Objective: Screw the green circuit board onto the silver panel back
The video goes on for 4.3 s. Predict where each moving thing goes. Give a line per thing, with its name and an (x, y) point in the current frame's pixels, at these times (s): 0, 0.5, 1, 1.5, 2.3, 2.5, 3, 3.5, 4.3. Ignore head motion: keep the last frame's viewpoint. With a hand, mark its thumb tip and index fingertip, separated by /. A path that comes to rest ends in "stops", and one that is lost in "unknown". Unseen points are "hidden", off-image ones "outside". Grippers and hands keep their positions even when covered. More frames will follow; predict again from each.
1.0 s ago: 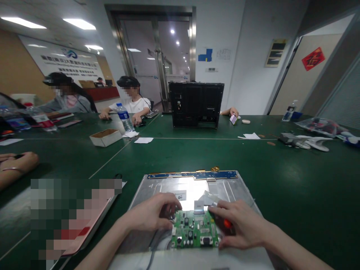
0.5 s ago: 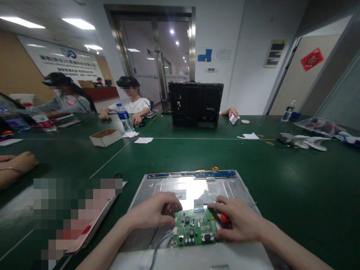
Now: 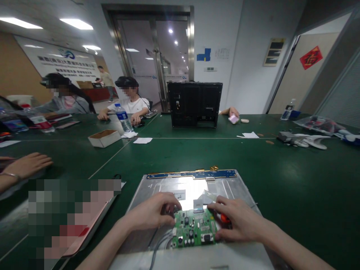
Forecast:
orange and black screwdriver: (223, 218) (259, 206) (242, 206) (242, 198) (236, 189) (215, 187) (211, 181) (209, 181) (204, 172)
green circuit board: (195, 228) (198, 227) (205, 214) stops
silver display panel: (192, 227) (192, 227) (194, 226) (198, 219) (203, 215) stops
left hand: (174, 224)/(180, 214) (177, 219)/(179, 212) (174, 186)/(175, 186) (182, 181)/(184, 184) (182, 188)/(182, 189) (179, 181)/(179, 182) (180, 188)/(185, 191) (184, 190)/(187, 193) (184, 187)/(184, 190)
right hand: (218, 240)/(206, 209) (246, 198)/(237, 191) (242, 176)/(233, 196) (243, 172)/(234, 189) (231, 164)/(225, 183) (212, 159)/(205, 179) (209, 159)/(202, 176) (207, 161)/(202, 173) (203, 159)/(202, 170)

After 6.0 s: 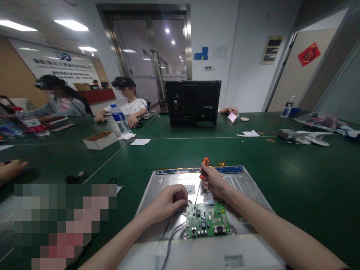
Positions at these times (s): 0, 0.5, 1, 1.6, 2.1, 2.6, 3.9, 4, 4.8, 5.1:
orange and black screwdriver: (203, 175) (203, 175) (203, 175) (202, 175) (202, 176) (202, 176) (198, 171) (194, 172) (190, 181) (190, 183)
left hand: (187, 202)/(186, 204) (188, 200)/(192, 203) (188, 205)/(191, 208) stops
right hand: (200, 162)/(201, 172) (199, 163)/(200, 172) (199, 163)/(200, 172) (199, 163)/(200, 172) (199, 163)/(200, 173) (199, 163)/(200, 173) (193, 167)/(195, 169) (188, 175)/(190, 169) (185, 188)/(182, 167) (185, 191)/(180, 172)

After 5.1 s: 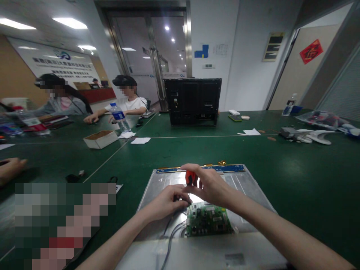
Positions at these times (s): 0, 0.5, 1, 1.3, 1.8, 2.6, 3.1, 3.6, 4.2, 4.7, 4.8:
right hand: (185, 190)/(180, 170) (189, 187)/(182, 172) (189, 187)/(178, 171) (188, 189)/(177, 175) (189, 187)/(179, 173) (193, 185)/(178, 169) (191, 185)/(181, 172) (190, 186)/(181, 174) (188, 188)/(182, 175) (190, 188)/(181, 174) (192, 186)/(181, 174)

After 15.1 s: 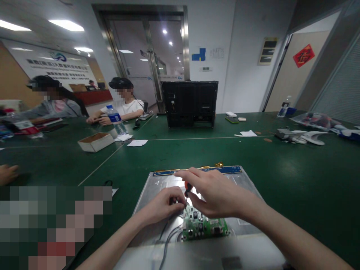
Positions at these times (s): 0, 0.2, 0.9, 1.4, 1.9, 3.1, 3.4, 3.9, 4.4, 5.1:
right hand: (191, 195)/(175, 177) (190, 189)/(183, 180) (194, 190)/(186, 179) (186, 191)/(186, 185) (195, 192)/(182, 183) (195, 195)/(184, 184) (190, 190)/(186, 184) (194, 194)/(186, 186) (189, 192)/(189, 187) (188, 194)/(189, 188)

